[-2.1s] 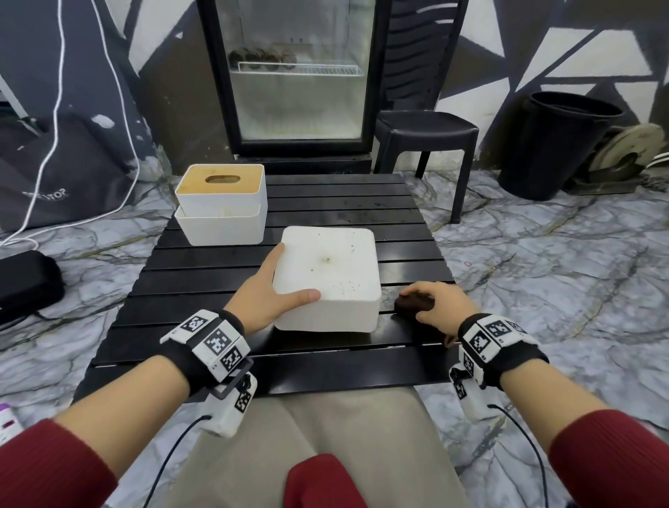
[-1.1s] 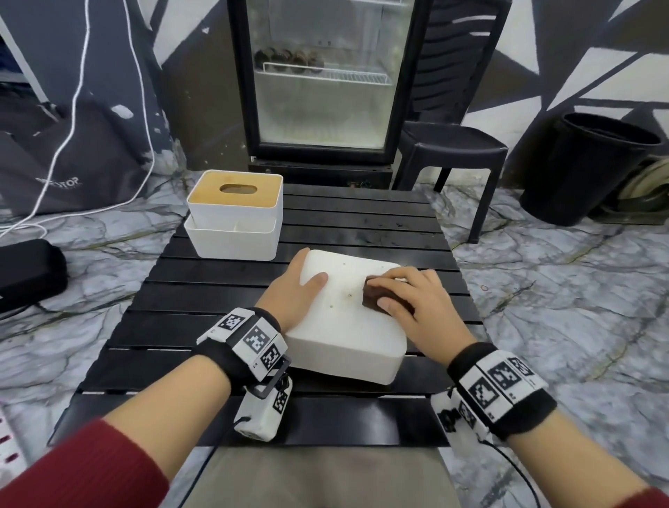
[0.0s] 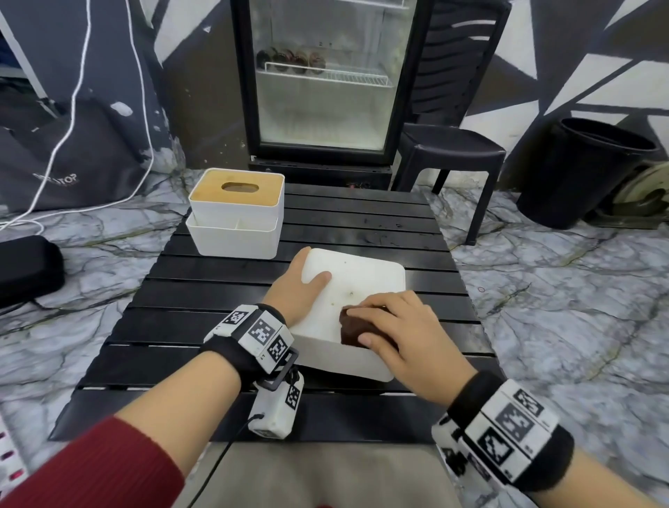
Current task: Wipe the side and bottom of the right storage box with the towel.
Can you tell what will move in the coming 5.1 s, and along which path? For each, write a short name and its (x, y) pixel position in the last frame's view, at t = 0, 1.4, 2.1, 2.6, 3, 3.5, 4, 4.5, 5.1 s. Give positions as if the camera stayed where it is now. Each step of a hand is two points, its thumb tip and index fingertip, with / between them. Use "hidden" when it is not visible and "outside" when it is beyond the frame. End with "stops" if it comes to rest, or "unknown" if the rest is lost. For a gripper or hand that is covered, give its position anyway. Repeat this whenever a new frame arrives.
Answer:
white storage box with wooden lid: (345, 309) (345, 314) (309, 311) (315, 311) (317, 311) (320, 310) (313, 307) (317, 312) (318, 312)
dark brown towel: (359, 327) (371, 264) (342, 315) (341, 299) (342, 263) (348, 248) (319, 319) (322, 277) (328, 256)
left hand: (324, 270)/(307, 245) (344, 305)/(297, 251) (280, 267)/(256, 246) (287, 265)/(267, 241) (287, 265)/(272, 244) (290, 265)/(273, 243) (290, 267)/(274, 248) (290, 266)/(273, 245) (294, 265)/(270, 238)
right hand: (360, 336)/(346, 311) (370, 264)/(366, 247) (340, 321)/(327, 296) (340, 301)/(327, 284) (343, 263)/(332, 250) (348, 247)/(340, 235) (319, 324)/(304, 301) (323, 279)/(310, 262) (327, 257)/(317, 243)

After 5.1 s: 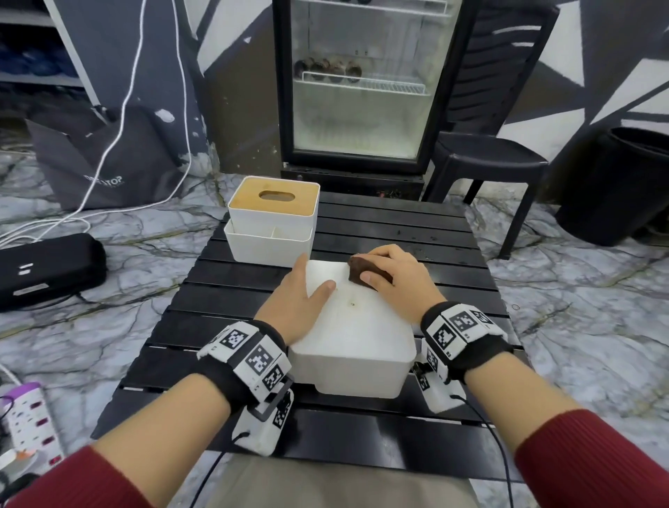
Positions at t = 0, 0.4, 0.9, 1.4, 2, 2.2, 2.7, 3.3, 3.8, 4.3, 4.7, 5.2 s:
white storage box with wooden lid: (352, 328) (352, 336) (332, 326) (341, 329) (343, 329) (343, 330) (344, 329) (342, 328) (376, 335) (392, 339) (393, 332) (389, 302)
dark brown towel: (365, 270) (394, 287) (343, 339) (343, 297) (361, 269) (372, 274) (382, 304) (425, 324) (486, 377) stops
left hand: (331, 278)/(306, 249) (330, 333)/(308, 266) (311, 279)/(297, 260) (316, 281)/(297, 254) (316, 280)/(295, 253) (316, 280)/(294, 254) (316, 280)/(292, 254) (316, 280)/(293, 254) (353, 287)/(327, 258) (354, 281)/(343, 271) (355, 283)/(352, 267) (351, 310)/(356, 250)
right hand: (364, 271)/(354, 256) (393, 284)/(386, 272) (342, 344)/(327, 316) (342, 297)/(330, 278) (361, 269)/(351, 255) (373, 275)/(362, 257) (381, 306)/(371, 286) (418, 317)/(407, 298) (484, 386)/(474, 355) (433, 305)/(439, 288) (415, 309)/(427, 280) (415, 321)/(438, 269)

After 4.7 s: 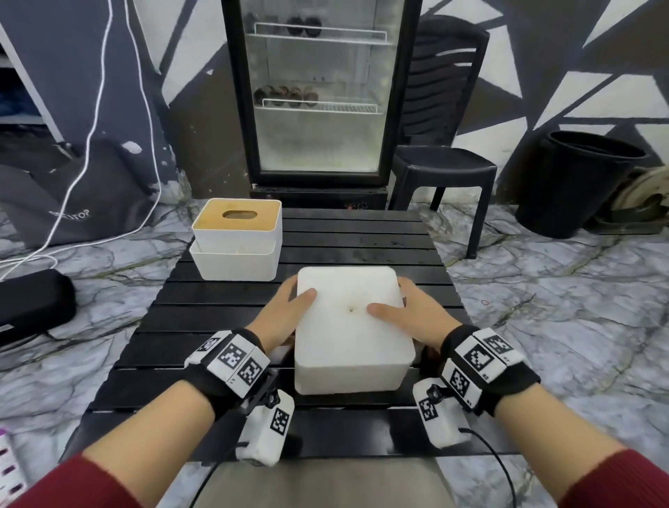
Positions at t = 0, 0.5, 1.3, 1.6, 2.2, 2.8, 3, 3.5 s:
white storage box with wooden lid: (351, 329) (341, 300) (341, 302) (341, 309) (354, 317) (396, 240) stops
left hand: (312, 287)/(311, 273) (308, 312)/(307, 255) (318, 259)/(297, 233) (316, 282)/(293, 247) (329, 331)/(310, 265) (375, 267)/(365, 218) stops
right hand: (367, 305)/(380, 278) (367, 315)/(380, 265) (367, 260)/(382, 224) (368, 281)/(387, 242) (381, 328)/(392, 278) (419, 266)/(421, 220) (415, 265)/(418, 222) (415, 268)/(418, 225)

